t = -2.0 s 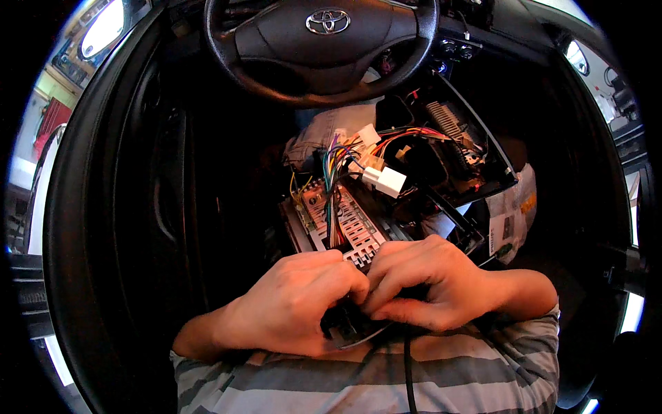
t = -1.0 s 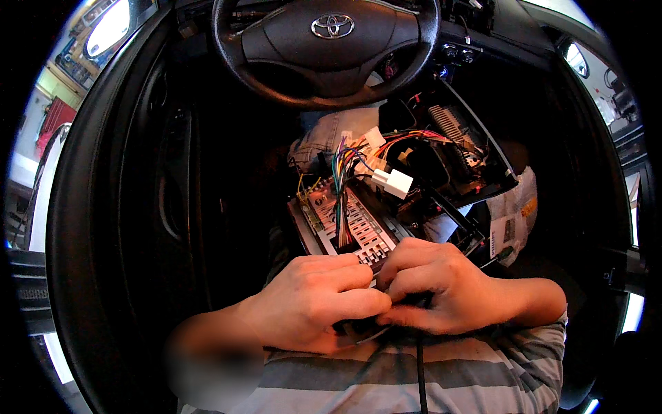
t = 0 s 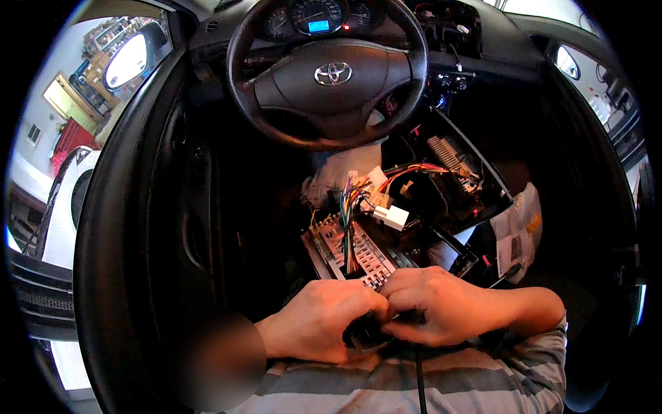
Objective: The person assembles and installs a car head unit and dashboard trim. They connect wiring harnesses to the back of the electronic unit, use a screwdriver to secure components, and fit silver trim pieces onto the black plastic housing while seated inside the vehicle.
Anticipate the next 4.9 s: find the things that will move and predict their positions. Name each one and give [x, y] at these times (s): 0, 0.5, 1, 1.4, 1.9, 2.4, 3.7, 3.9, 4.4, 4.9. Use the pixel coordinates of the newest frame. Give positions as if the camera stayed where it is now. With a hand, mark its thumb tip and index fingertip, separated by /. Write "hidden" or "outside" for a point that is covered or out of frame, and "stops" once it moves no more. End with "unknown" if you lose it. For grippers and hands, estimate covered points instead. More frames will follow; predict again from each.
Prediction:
silver head unit in black trim frame with wiring harness: [365, 262] [370, 259] [376, 256] [396, 251] [389, 251] [391, 247] [386, 259] stops
left hand: [376, 348]/[383, 313] [378, 349]/[383, 314] [376, 352]/[377, 320] [362, 339]/[369, 317] [349, 340]/[355, 316] [365, 336]/[369, 312] [359, 346]/[373, 325] [363, 346]/[374, 325] [366, 345]/[375, 323] unknown
right hand: [394, 333]/[388, 320] [397, 334]/[390, 321] [390, 335]/[392, 318] [377, 327]/[374, 317] [383, 329]/[374, 319] [378, 335]/[370, 323] [388, 335]/[387, 323] [390, 335]/[388, 322] [393, 331]/[394, 323] [391, 332]/[391, 328]

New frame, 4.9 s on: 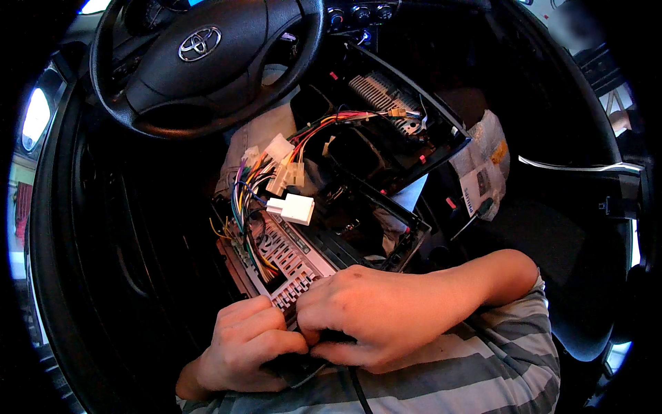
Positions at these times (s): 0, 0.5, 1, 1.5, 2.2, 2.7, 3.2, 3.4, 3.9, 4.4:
silver head unit in black trim frame with wiring harness: [303, 257] [302, 264] [312, 260] [315, 254] [316, 247] [317, 245] [307, 254] [323, 269] [274, 267] [284, 279]
black dashboard panel with radio and vents: [385, 118] [385, 118] [382, 125] [477, 108] [491, 138] stops
green-handled screwdriver: [478, 213] [478, 213] [478, 213] [478, 213] [478, 213] [499, 199] [504, 64] [265, 81] [256, 161] [292, 163]
right hand: [324, 352]/[325, 343] [364, 147]/[355, 96] [407, 102]/[410, 78] [497, 123]/[498, 124] [498, 172]/[501, 184] [495, 170]/[511, 170] unknown

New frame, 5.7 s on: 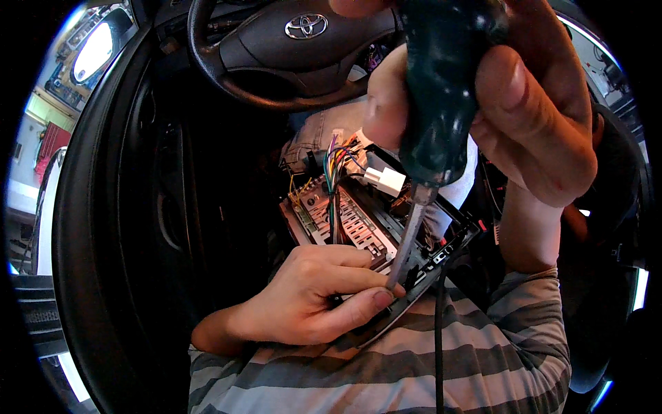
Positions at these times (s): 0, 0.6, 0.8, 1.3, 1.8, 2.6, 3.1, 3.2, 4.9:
silver head unit in black trim frame with wiring harness: [367, 230] [392, 251] [374, 237] [358, 235] [350, 229] [350, 234] [358, 225] [356, 223] [363, 226]
green-handled screwdriver: [432, 155] [344, 84] [309, 170] [313, 174] [273, 161] [365, 161] [547, 144] [545, 141] [521, 191]
left hand: [374, 299]/[386, 291] [370, 303]/[376, 294] [359, 305]/[363, 293] [343, 323]/[347, 284] [339, 317]/[348, 307] [341, 325]/[332, 320] [342, 327]/[329, 320] [339, 323]/[326, 318] [375, 325]/[351, 294]
right hand: [492, 108]/[433, 11] [380, 126]/outside [309, 119]/outside [289, 137]/[266, 17] [364, 98]/[312, 10] [480, 131]/[403, 25] [538, 176]/[501, 66] [509, 214]/[480, 114] [499, 203]/[510, 166]

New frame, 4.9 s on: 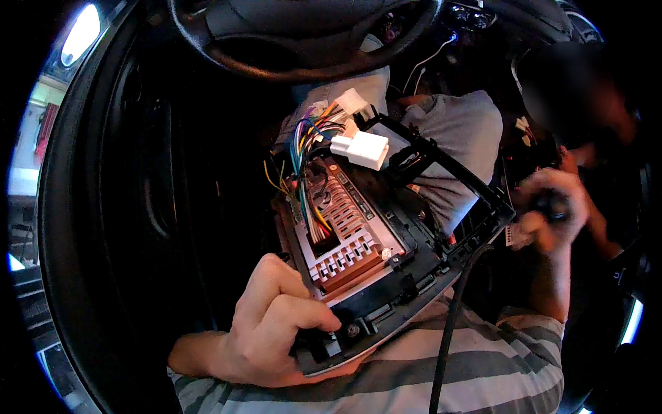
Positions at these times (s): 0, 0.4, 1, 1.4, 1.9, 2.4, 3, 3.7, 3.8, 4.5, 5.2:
silver head unit in black trim frame with wiring harness: [362, 228] [358, 221] [347, 225] [355, 227] stops
green-handled screwdriver: [551, 207] [625, 212] [445, 98] [268, 237] [165, 272] [145, 270] [169, 265] [139, 344] [131, 344] [98, 304] [132, 286]
left hand: [361, 345]/[336, 317] [361, 331]/[350, 301] [365, 329]/[355, 298] [367, 328]/[356, 300] [365, 325]/[357, 298] [367, 330]/[361, 301] [366, 331]/[363, 298] [368, 331]/[371, 298] [368, 331]/[371, 298] [368, 327]/[369, 293] [370, 332]/[375, 294]

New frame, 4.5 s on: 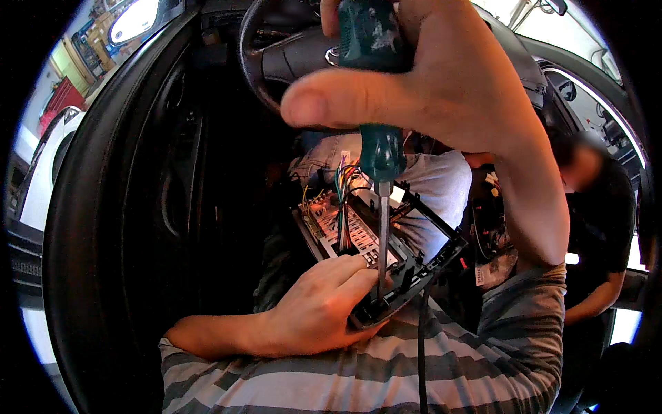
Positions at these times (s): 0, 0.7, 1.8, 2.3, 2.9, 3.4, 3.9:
silver head unit in black trim frame with wiring harness: [367, 240] [368, 239] [371, 241] [377, 205] [360, 126] [392, 148] [476, 135]
green-handled screwdriver: [382, 150] [387, 153] [432, 107] [507, 170] [448, 163] [465, 194] [557, 204]
left hand: [379, 318]/[382, 283] [380, 324]/[387, 284] [377, 320]/[376, 293] [356, 269]/[335, 203] [306, 47]/[308, 61] [357, 95]/[338, 76] [431, 81]/[413, 76]
right hand: [309, 116]/[334, 29] [409, 162]/[350, 87] [472, 35]/[406, 3] [490, 200]/[480, 141] [445, 108]/[426, 103] [468, 144]/[451, 135] [566, 148]/[548, 136]

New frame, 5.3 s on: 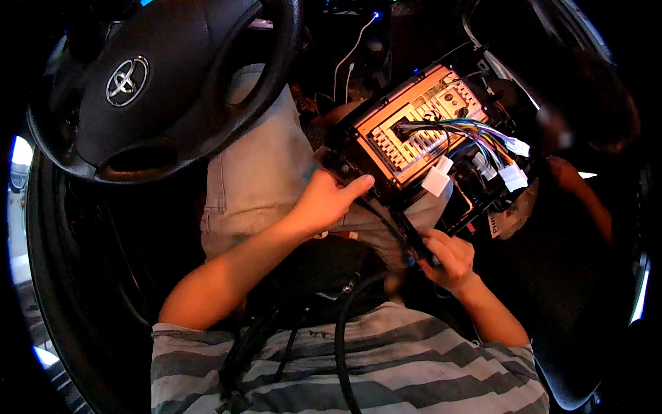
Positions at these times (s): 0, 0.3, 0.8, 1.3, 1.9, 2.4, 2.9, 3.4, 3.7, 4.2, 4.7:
silver head unit in black trim frame with wiring harness: [429, 140] [421, 142] [419, 147] [415, 145] [417, 147] [417, 148] [416, 149] [419, 155] stops
green-handled screwdriver: [426, 259] [495, 267] [462, 175] [417, 185] [428, 170] [430, 164] [373, 159] [399, 156] [420, 131] [448, 146] [428, 150]
left hand: [371, 185]/[369, 177] [362, 173]/[363, 164] [359, 156]/[359, 153] [362, 157]/[366, 148] [363, 157]/[365, 145] [364, 157]/[365, 145] [362, 155]/[358, 145] [367, 158]/[355, 163] [368, 154]/[352, 163] [372, 152]/[357, 155] [371, 154]/[357, 155]
right hand: [421, 257]/[426, 243] [461, 266]/[481, 232] unknown

